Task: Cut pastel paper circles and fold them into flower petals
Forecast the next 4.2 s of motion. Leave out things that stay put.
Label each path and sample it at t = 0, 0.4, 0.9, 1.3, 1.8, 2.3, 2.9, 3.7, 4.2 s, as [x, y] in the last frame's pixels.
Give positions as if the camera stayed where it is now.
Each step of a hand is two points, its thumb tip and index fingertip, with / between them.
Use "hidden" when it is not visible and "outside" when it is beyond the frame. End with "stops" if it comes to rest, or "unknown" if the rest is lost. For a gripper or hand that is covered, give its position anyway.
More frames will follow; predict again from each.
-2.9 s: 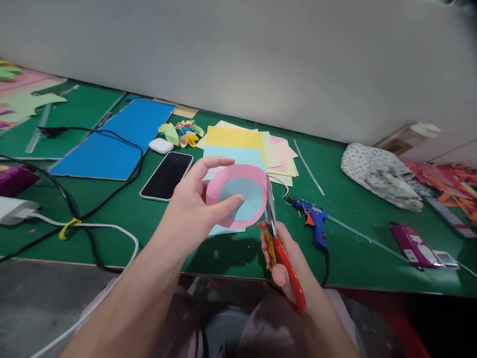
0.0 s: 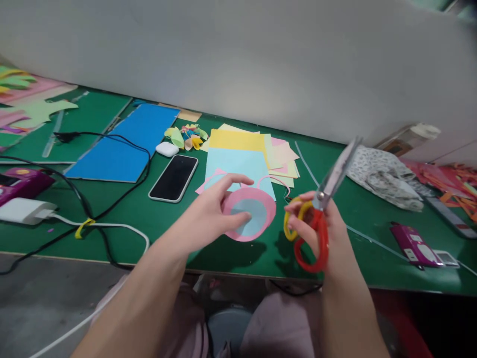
pink paper circle with light blue circle on top: [249, 214] [253, 212] [242, 188] [201, 165] [221, 176] [229, 180] [233, 182] [231, 181] [225, 180]
scissors with red and yellow handles: [318, 207] [286, 205] [297, 198] [254, 220] [258, 217] stops
left hand: [249, 213]/[251, 185] [256, 215]/[255, 184] [242, 190]/[225, 164] [203, 164]/[170, 148] [224, 178]/[194, 155] [230, 180]/[205, 159] [235, 182]/[210, 161] [235, 182]/[210, 161] [231, 181]/[206, 158]
right hand: [292, 220]/[303, 205] [266, 213]/[272, 198] [275, 200]/[286, 193] [258, 258]/[238, 221] [261, 256]/[238, 209] [269, 253]/[243, 207] [269, 248]/[244, 207] unknown

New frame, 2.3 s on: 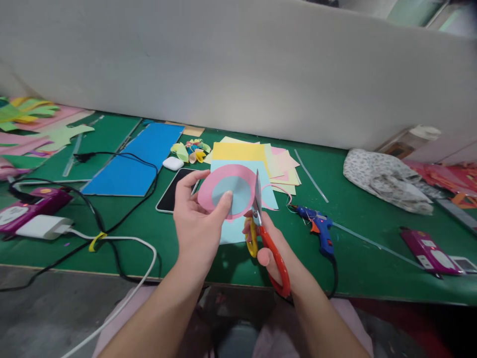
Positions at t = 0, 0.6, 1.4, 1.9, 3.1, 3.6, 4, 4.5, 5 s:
pink paper circle with light blue circle on top: [230, 192] [233, 193] [231, 193] [226, 192] [221, 193] [227, 195] [224, 196] [221, 197] [220, 199]
left hand: [230, 192]/[207, 173] [236, 193]/[211, 175] [235, 193]/[212, 175] [231, 193]/[209, 172] [226, 193]/[206, 171] [232, 195]/[215, 174] [228, 197]/[211, 174] [227, 198]/[211, 173] [225, 200]/[212, 174]

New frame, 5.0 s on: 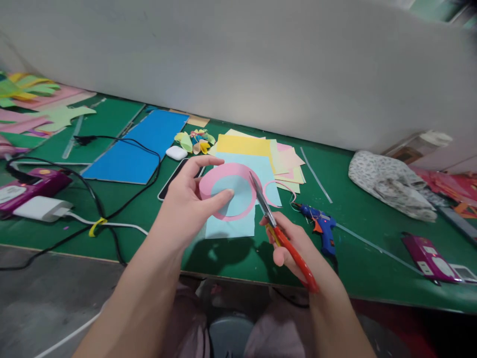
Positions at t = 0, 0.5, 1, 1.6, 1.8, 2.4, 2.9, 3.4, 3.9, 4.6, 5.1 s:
pink paper circle with light blue circle on top: [229, 191] [229, 194] [229, 195] [229, 199] [228, 201] [263, 225] [267, 218] [267, 212] [236, 180] [237, 180] [248, 187]
scissors with red and yellow handles: [274, 226] [277, 227] [278, 228] [281, 229] [281, 230] [324, 207] [298, 212] [301, 207] [288, 221] [269, 223] [272, 217]
left hand: [233, 192]/[222, 165] [233, 194]/[222, 167] [233, 196]/[222, 167] [231, 200]/[224, 169] [231, 200]/[224, 171] [260, 227]/[265, 194] [268, 222]/[268, 191] [271, 212]/[261, 187] [238, 181]/[218, 162] [239, 179]/[215, 167] [252, 188]/[230, 174]
right hand: [276, 260]/[262, 230] [279, 263]/[266, 232] [268, 263]/[267, 234] [272, 246]/[270, 236] [275, 264]/[269, 234] [295, 221]/[305, 200] [278, 221]/[284, 210] [278, 211]/[287, 203] [302, 254]/[270, 217] [273, 254]/[254, 222] [277, 247]/[257, 210]

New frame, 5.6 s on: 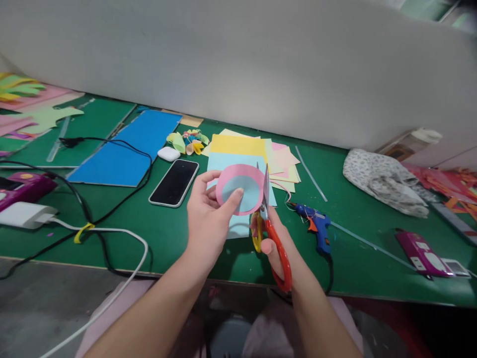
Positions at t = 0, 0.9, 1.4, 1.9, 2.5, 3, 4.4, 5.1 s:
pink paper circle with light blue circle on top: [240, 190] [238, 189] [235, 188] [233, 189] [228, 190] [226, 192] [227, 202] [258, 228]
scissors with red and yellow handles: [266, 218] [266, 220] [267, 221] [267, 222] [268, 225] [270, 227] [280, 234] [290, 214]
left hand: [245, 191]/[222, 177] [243, 190]/[222, 174] [240, 190]/[220, 171] [237, 189]/[219, 171] [232, 191]/[217, 167] [231, 194]/[217, 167] [233, 200]/[225, 176] [256, 227]/[263, 201]

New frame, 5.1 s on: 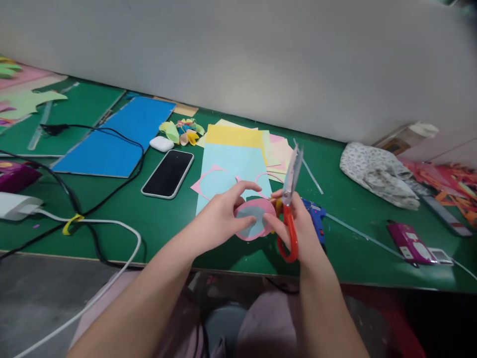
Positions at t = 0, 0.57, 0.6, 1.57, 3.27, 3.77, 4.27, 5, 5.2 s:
pink paper circle with light blue circle on top: [254, 219] [262, 206] [262, 206] [211, 166] [235, 181] [233, 182] [230, 181] [226, 180] [225, 181]
scissors with red and yellow handles: [286, 205] [297, 200] [297, 200] [252, 227] hidden [260, 215] stops
left hand: [252, 218]/[259, 192] [265, 203]/[254, 183] [265, 202]/[254, 183] [211, 163]/[193, 155] [237, 180]/[218, 167] [237, 180]/[218, 165] [235, 178]/[216, 161] [231, 178]/[213, 158] [229, 177]/[212, 157]
right hand: [265, 215]/[273, 199] [271, 205]/[283, 195] [272, 205]/[284, 196] [251, 269]/[237, 227] unknown

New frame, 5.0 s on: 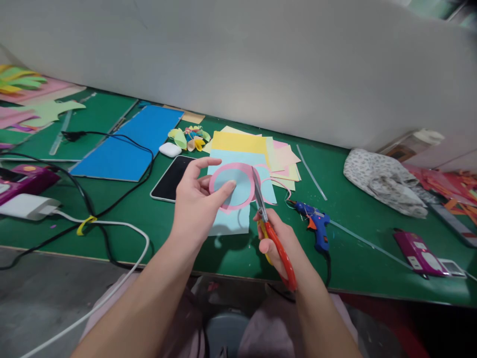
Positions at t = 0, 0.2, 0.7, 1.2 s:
right hand: [262, 246]/[254, 223] [261, 248]/[255, 224] [267, 254]/[253, 223] [264, 251]/[253, 221]

